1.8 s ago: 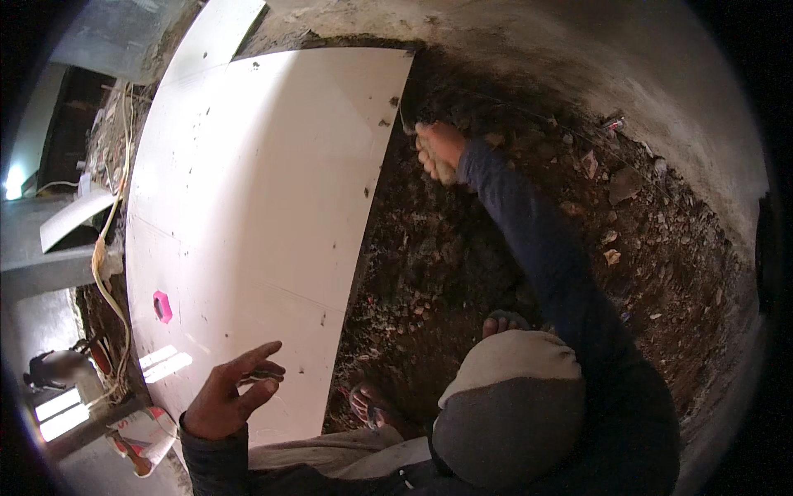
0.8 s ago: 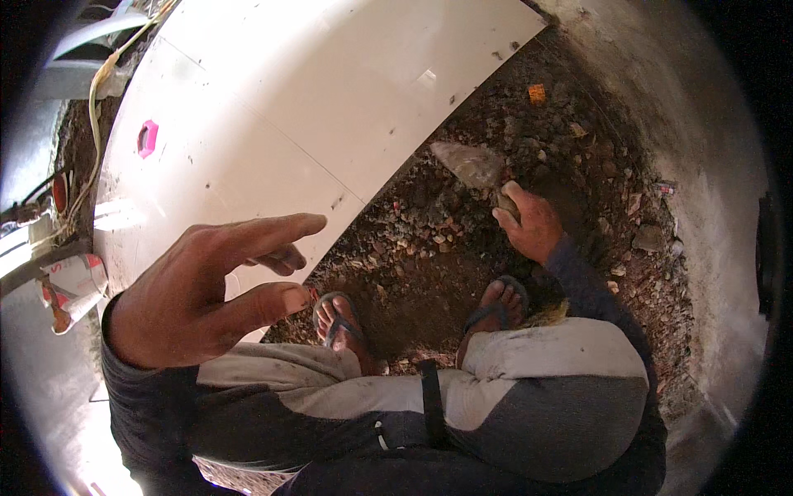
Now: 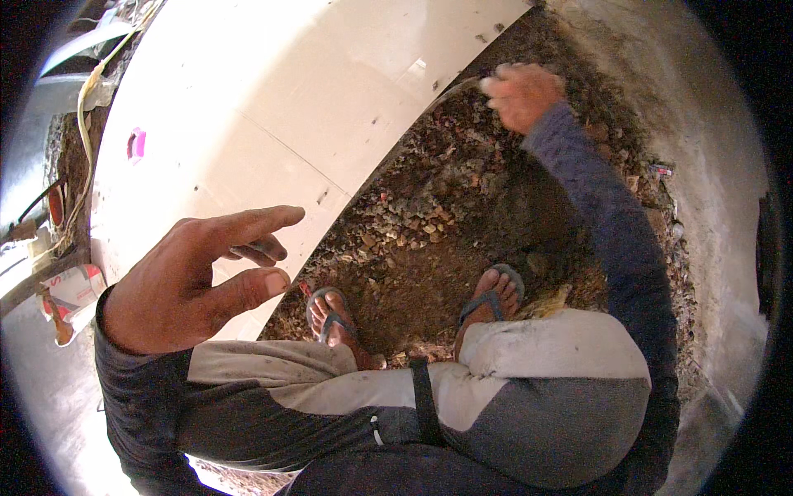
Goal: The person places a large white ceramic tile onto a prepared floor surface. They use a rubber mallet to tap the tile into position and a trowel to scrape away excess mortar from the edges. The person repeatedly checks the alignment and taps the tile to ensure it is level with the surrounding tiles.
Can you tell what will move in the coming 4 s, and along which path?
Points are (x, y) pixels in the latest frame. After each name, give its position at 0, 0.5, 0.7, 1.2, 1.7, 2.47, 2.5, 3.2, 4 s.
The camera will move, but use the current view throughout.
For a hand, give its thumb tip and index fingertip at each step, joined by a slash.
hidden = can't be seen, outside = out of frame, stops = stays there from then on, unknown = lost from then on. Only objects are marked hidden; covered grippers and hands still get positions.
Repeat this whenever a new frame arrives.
metal pointed trowel: (471, 83) (449, 102) (516, 70) (446, 110) (565, 174) (659, 129) (653, 129) (469, 154) (167, 62)
left hand: (288, 286)/(290, 211) (297, 304)/(304, 223) (294, 314)/(306, 229) (300, 288)/(305, 215) (351, 194)/(329, 152) (344, 215)/(334, 181) (348, 215)/(337, 181) (335, 183)/(309, 151) (202, 146)/(182, 146)
right hand: (501, 105)/(498, 90) (475, 120)/(478, 108) (530, 98)/(538, 90) (477, 120)/(480, 114) (560, 197)/(564, 191) (657, 111)/(669, 104) (660, 116)/(671, 110) (501, 175)/(498, 142) (177, 53)/(178, 47)

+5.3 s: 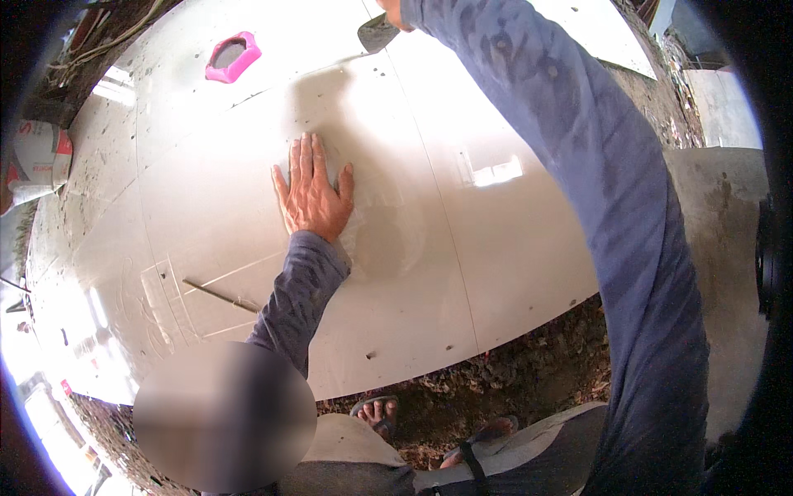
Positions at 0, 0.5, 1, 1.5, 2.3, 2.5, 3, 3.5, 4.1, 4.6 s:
metal pointed trowel: (382, 27) hidden hidden hidden (524, 388) (524, 380) (528, 377) (508, 378) (505, 371) (507, 368)
left hand: (344, 168)/(314, 138) (363, 167)/(330, 134) (356, 165)/(322, 131) (349, 163)/(319, 130) (469, 328)/(464, 271) (471, 329)/(469, 283) (467, 294)/(466, 252) (465, 296)/(462, 242) unknown
right hand: (395, 18)/(398, 10) (405, 28)/(413, 17) (431, 48)/(434, 30) (513, 84)/(513, 60) (533, 414)/(534, 399) (536, 403)/(542, 378) (535, 405)/(542, 387) (527, 398)/(534, 376) (526, 388)/(536, 370) (529, 383)/(538, 372)

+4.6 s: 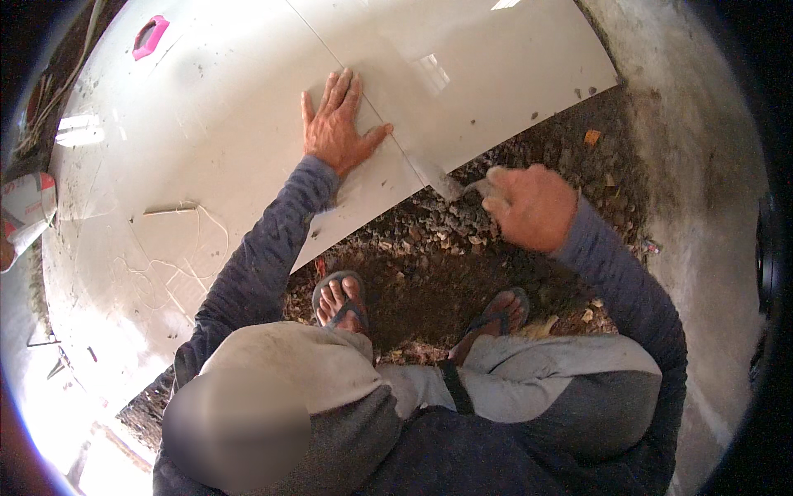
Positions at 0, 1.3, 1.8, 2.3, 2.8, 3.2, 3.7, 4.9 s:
metal pointed trowel: (455, 190) (535, 187) (446, 41) outside outside outside (471, 1) (583, 231)
right hand: (491, 203)/(503, 191) (548, 227)/(554, 211) (511, 94)/(517, 78) outside outside outside (514, 52)/(528, 54) (573, 315)/(577, 313)

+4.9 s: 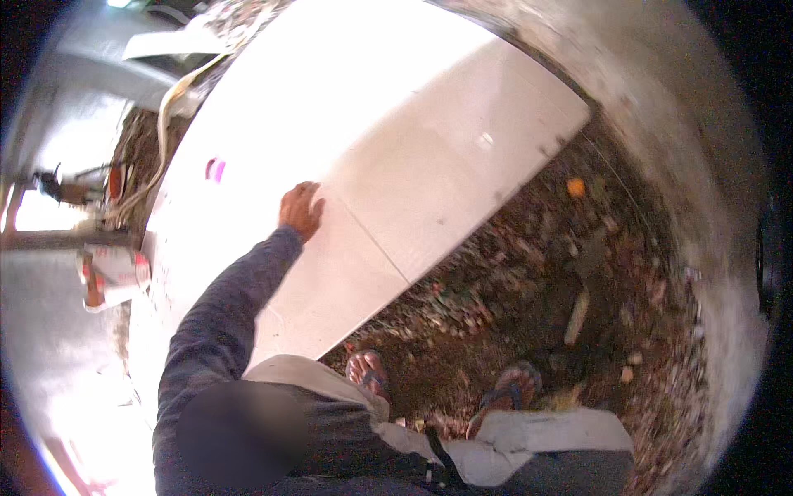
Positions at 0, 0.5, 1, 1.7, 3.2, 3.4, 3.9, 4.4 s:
rubber mallet with wooden handle: hidden (620, 237) (353, 106) (349, 102) (331, 94) (339, 97) (341, 87) (332, 90)
left hand: (318, 202)/(315, 184) (302, 129)/(288, 123) (300, 126)/(286, 119) (298, 127)/(286, 120) (297, 128)/(283, 123) (301, 124)/(285, 118) (303, 122)/(288, 116) (297, 127)/(284, 121)
right hand: (617, 375)/(623, 372) (618, 249)/(623, 243) (364, 122)/(378, 130) (357, 122)/(374, 129) (344, 110)/(359, 116) (354, 111)/(368, 116) (354, 105)/(371, 109) (345, 111)/(362, 122)

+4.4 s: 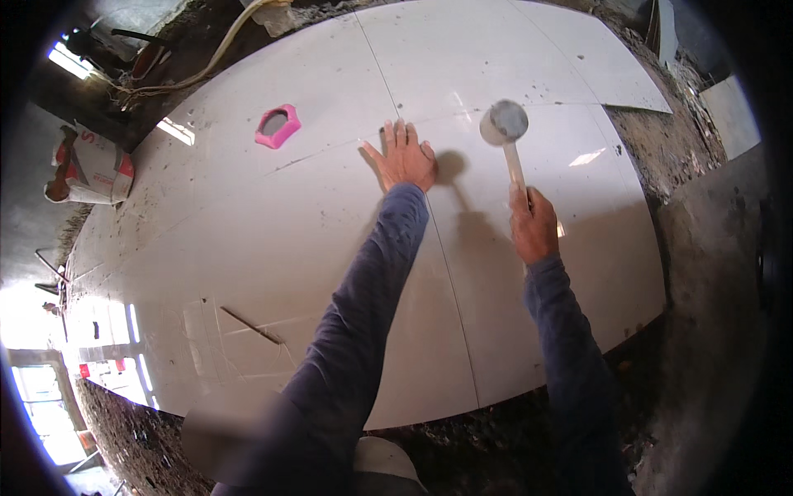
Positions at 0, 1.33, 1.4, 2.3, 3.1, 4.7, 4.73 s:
rubber mallet with wooden handle: (511, 150) (501, 215) (500, 211) (499, 174) (511, 152) (519, 234) (515, 224)
left hand: (423, 143)/(407, 123) (409, 139)/(401, 124) (412, 139)/(403, 123) (413, 139)/(400, 124) (417, 141)/(406, 124) (420, 95)/(401, 82) (423, 94)/(404, 80)
right hand: (514, 188)/(516, 208) (502, 246)/(501, 265) (502, 240)/(502, 261) (505, 193)/(516, 207) (506, 190)/(506, 210) (523, 275)/(526, 290) (517, 269)/(525, 281)

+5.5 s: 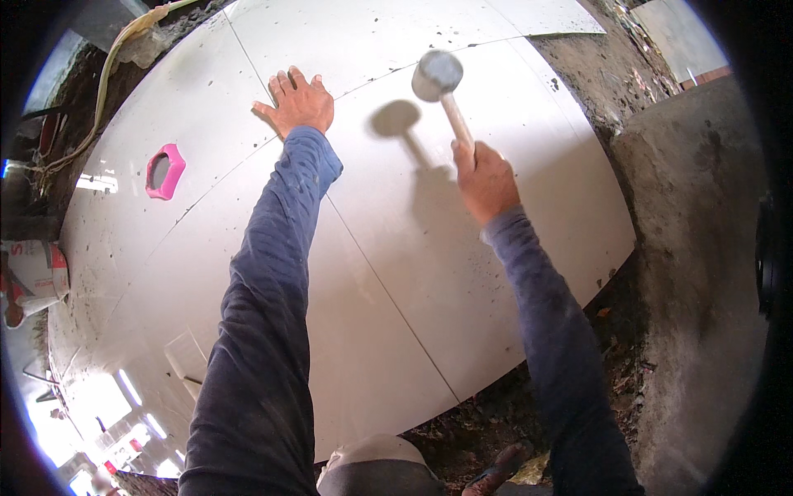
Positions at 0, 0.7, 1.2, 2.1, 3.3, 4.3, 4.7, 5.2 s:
rubber mallet with wooden handle: (451, 108) (443, 92) (537, 182) (581, 341) (446, 214) (435, 191) (449, 155) (438, 158)
left hand: (316, 80)/(292, 69) (313, 81)/(289, 70) (312, 92)/(291, 76) (318, 166)/(299, 144) (340, 173)/(304, 140) (335, 152)/(305, 137) (316, 147)/(292, 127) (313, 144)/(288, 125)
right hand: (459, 149)/(472, 166) (452, 113)/(462, 131) (542, 247)/(546, 248) (586, 374)/(587, 380) (482, 242)/(491, 240) (457, 237)/(467, 225) (456, 207)/(467, 226) (454, 216)/(468, 229)

